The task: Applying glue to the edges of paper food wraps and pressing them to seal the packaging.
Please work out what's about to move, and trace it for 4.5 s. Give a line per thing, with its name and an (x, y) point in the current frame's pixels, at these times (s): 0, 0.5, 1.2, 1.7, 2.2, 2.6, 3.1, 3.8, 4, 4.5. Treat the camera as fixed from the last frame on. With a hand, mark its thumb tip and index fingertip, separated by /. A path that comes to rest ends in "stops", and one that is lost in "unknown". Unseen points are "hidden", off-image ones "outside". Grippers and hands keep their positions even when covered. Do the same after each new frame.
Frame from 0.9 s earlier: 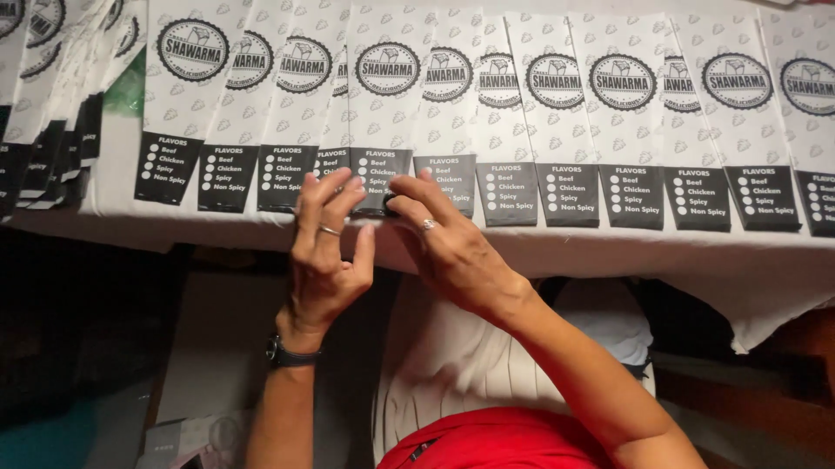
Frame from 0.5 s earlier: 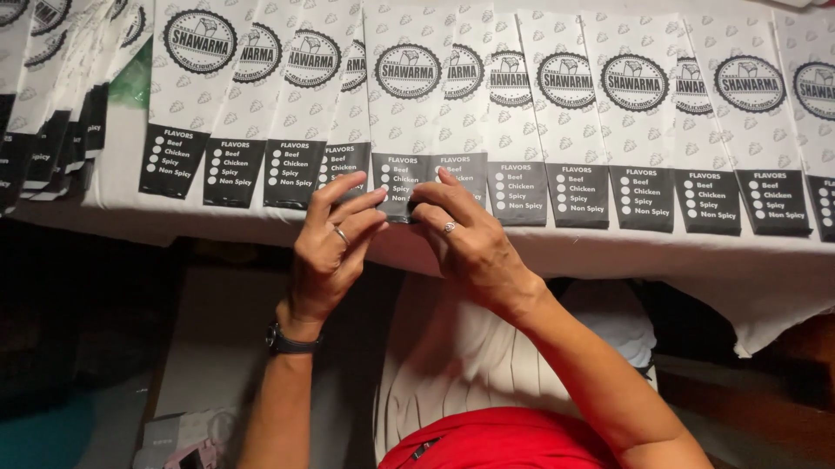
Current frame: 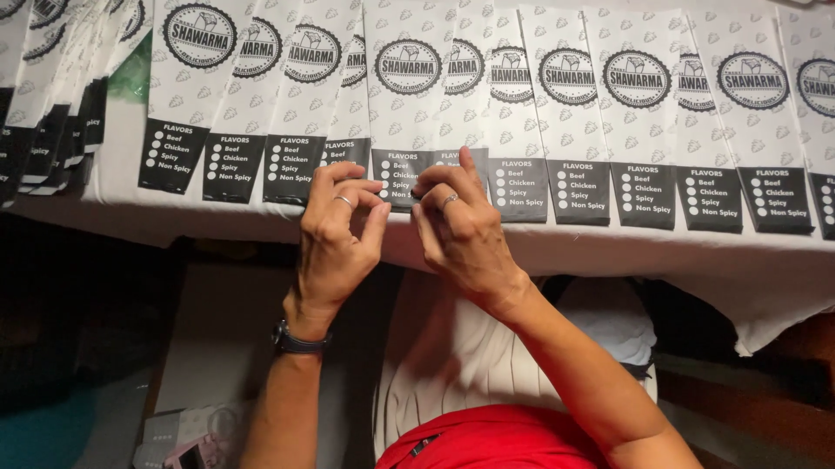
shawarma paper wrap: (406, 109) (407, 109) (426, 108) stops
left hand: (387, 200)/(375, 207) (383, 193)/(365, 187) (364, 209)/(373, 206) (325, 211)/(316, 193) (322, 201)/(315, 204) (337, 189)/(304, 186) (311, 185)/(302, 182) (270, 203)/(258, 183) (268, 204)/(255, 189) (269, 190)/(259, 197)
right hand: (414, 202)/(425, 212) (419, 201)/(422, 197) (432, 207)/(412, 191) (354, 210)/(354, 200) (355, 198)/(366, 208) (364, 197)/(367, 189) (357, 195)/(363, 182) (295, 208)/(290, 185) (300, 207)/(299, 199) (304, 191)/(309, 200)

